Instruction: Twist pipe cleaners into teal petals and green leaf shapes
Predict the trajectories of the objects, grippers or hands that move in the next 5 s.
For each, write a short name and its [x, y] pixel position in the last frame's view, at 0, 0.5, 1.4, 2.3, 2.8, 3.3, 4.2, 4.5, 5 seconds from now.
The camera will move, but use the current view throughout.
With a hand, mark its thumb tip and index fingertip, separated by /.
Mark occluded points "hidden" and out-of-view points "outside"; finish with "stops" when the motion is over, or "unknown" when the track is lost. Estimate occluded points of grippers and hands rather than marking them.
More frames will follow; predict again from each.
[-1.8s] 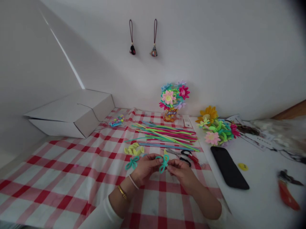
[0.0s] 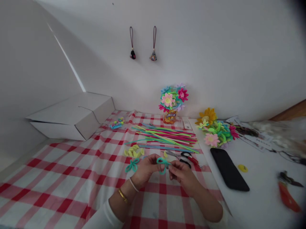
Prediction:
teal pipe cleaner petal loops: [164, 164] [166, 171] [166, 166] [166, 173] [168, 176] [165, 166] [166, 163] [166, 163] [150, 155]
left hand: [165, 166]/[162, 162] [166, 170]/[168, 166] [166, 168]/[165, 165] [168, 171]/[167, 172] [168, 174]/[168, 174] [166, 166]/[163, 165] [166, 166]/[162, 163] [166, 166]/[162, 163] [148, 155]/[148, 152]
right hand: [169, 167]/[168, 169] [168, 167]/[168, 170] [167, 169]/[166, 168] [168, 168]/[166, 167] [168, 169]/[166, 169] [168, 166]/[167, 166] [165, 169]/[167, 175] [165, 168]/[166, 175] [173, 163]/[171, 165]

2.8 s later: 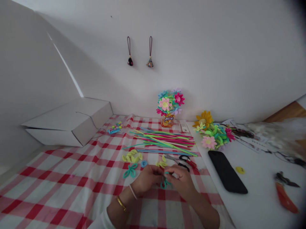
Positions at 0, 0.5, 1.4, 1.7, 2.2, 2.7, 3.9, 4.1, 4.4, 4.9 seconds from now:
teal pipe cleaner petal loops: [166, 181] [163, 171] [165, 167] [164, 167] [148, 160] [143, 164] stops
left hand: [167, 179]/[166, 179] [164, 171]/[162, 169] [164, 171]/[161, 167] [164, 171]/[161, 168] [146, 159]/[146, 157] unknown
right hand: [166, 174]/[164, 173] [166, 171]/[165, 171] [163, 174]/[165, 180] [163, 173]/[164, 180] [171, 167]/[170, 169] [175, 148]/[172, 150] [163, 138]/[164, 134] [164, 135]/[164, 133] [167, 124]/[167, 124] [165, 132]/[166, 133]

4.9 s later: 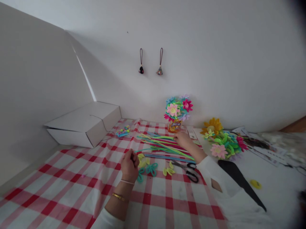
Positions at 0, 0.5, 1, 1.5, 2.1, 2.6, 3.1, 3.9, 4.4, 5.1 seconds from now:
lime green pipe cleaner: [174, 132] [173, 135] [173, 138] [178, 122] [203, 129] [161, 184] [153, 181] [159, 184] [164, 195] [163, 191]
lime green pipe cleaner: hidden hidden hidden [176, 122] [211, 125] [168, 183] [154, 181] [163, 185] [166, 196] [166, 193]
left hand: [133, 149]/[133, 156] [134, 149]/[134, 156] [134, 149]/[135, 157] [141, 149]/[143, 157] [161, 164]/[162, 162] [165, 166]/[167, 173] [155, 157]/[157, 164] [172, 177]/[172, 186] [180, 194]/[175, 202] [176, 182]/[177, 188]
right hand: [173, 138]/[174, 138] [171, 143]/[170, 141] [171, 140]/[172, 137] [179, 125]/[178, 125] [203, 125]/[203, 125] [167, 181]/[170, 189] [176, 149]/[174, 149] [170, 165]/[166, 164] [172, 175]/[170, 172] [182, 166]/[181, 170]

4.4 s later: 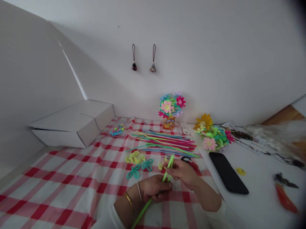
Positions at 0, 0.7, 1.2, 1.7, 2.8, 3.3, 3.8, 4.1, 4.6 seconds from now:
lime green pipe cleaner: [159, 188] [159, 184] [164, 184] [165, 189] [165, 190] [164, 190] [158, 179] [161, 182] [162, 184]
lime green pipe cleaner: [162, 188] [161, 185] [166, 185] [165, 191] [165, 192] [164, 192] [160, 180] [163, 184] [164, 185]
pile of multicolored pipe cleaners: [166, 143] [166, 143] [166, 143] hidden [162, 143] [162, 141] [165, 135] [166, 138] [166, 138]
left hand: [174, 185]/[170, 192] [170, 175]/[172, 180] [172, 178]/[171, 185] [174, 189]/[170, 195] [175, 189]/[170, 195] [175, 188]/[170, 195] [166, 170]/[168, 175] [170, 175]/[171, 180] [171, 179]/[170, 183]
right hand: [166, 168]/[165, 166] [176, 159]/[175, 163] [184, 141]/[182, 143] unknown

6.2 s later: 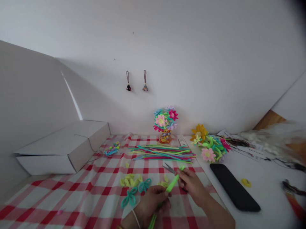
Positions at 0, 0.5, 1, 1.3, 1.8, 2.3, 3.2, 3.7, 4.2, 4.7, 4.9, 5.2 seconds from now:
lime green pipe cleaner: [166, 193] [168, 200] [164, 194] [158, 187] [164, 197] [164, 196] [181, 172] [193, 163] [169, 187] [169, 188] [169, 188] [164, 188]
lime green pipe cleaner: [168, 193] [169, 201] [165, 195] [159, 190] [167, 200] [166, 199] [182, 173] [194, 164] [170, 190] [170, 191] [169, 189] [166, 189]
left hand: [170, 191]/[171, 196] [171, 200]/[175, 206] [167, 191]/[168, 197] [162, 182]/[164, 186] [170, 190]/[172, 195] [168, 189]/[173, 191] [170, 198]/[172, 203] [166, 195]/[166, 203] [167, 188]/[170, 190] [169, 192]/[171, 195] [170, 193]/[171, 195] [167, 189]/[169, 193]
right hand: [177, 169]/[176, 176] [181, 167]/[183, 174] [192, 161]/[191, 162] [180, 174]/[178, 172] [169, 183]/[170, 192] [169, 183]/[167, 186] [184, 165]/[184, 166] [197, 158]/[199, 159] [170, 180]/[169, 183] stops

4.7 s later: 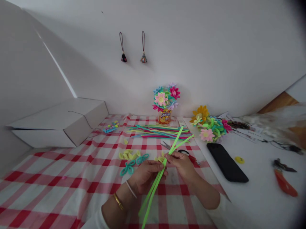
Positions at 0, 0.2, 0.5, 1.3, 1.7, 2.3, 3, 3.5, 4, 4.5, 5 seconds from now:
lime green pipe cleaner: [165, 162] [164, 162] [160, 162] [164, 162] [153, 154] [152, 153] [177, 142] [176, 149] [164, 160] [165, 161] [168, 163]
lime green pipe cleaner: [165, 164] [165, 163] [161, 163] [164, 163] [154, 156] [153, 155] [155, 160] [163, 173] stops
left hand: [165, 165]/[167, 167] [165, 166]/[166, 168] [163, 163]/[165, 166] [165, 165]/[166, 168] [154, 154]/[153, 156] [150, 150]/[155, 152] [159, 159]/[158, 164] [158, 156]/[162, 158] [162, 163]/[163, 168] [164, 162]/[164, 167] [165, 165]/[168, 169]
right hand: [166, 155]/[164, 158] [166, 156]/[164, 158] [165, 157]/[164, 157] [165, 160]/[163, 160] [163, 169]/[152, 165] [161, 167]/[160, 164] [182, 147]/[184, 150] [182, 151]/[182, 153] [168, 164]/[169, 164] [164, 167]/[165, 170] [167, 167]/[165, 163]

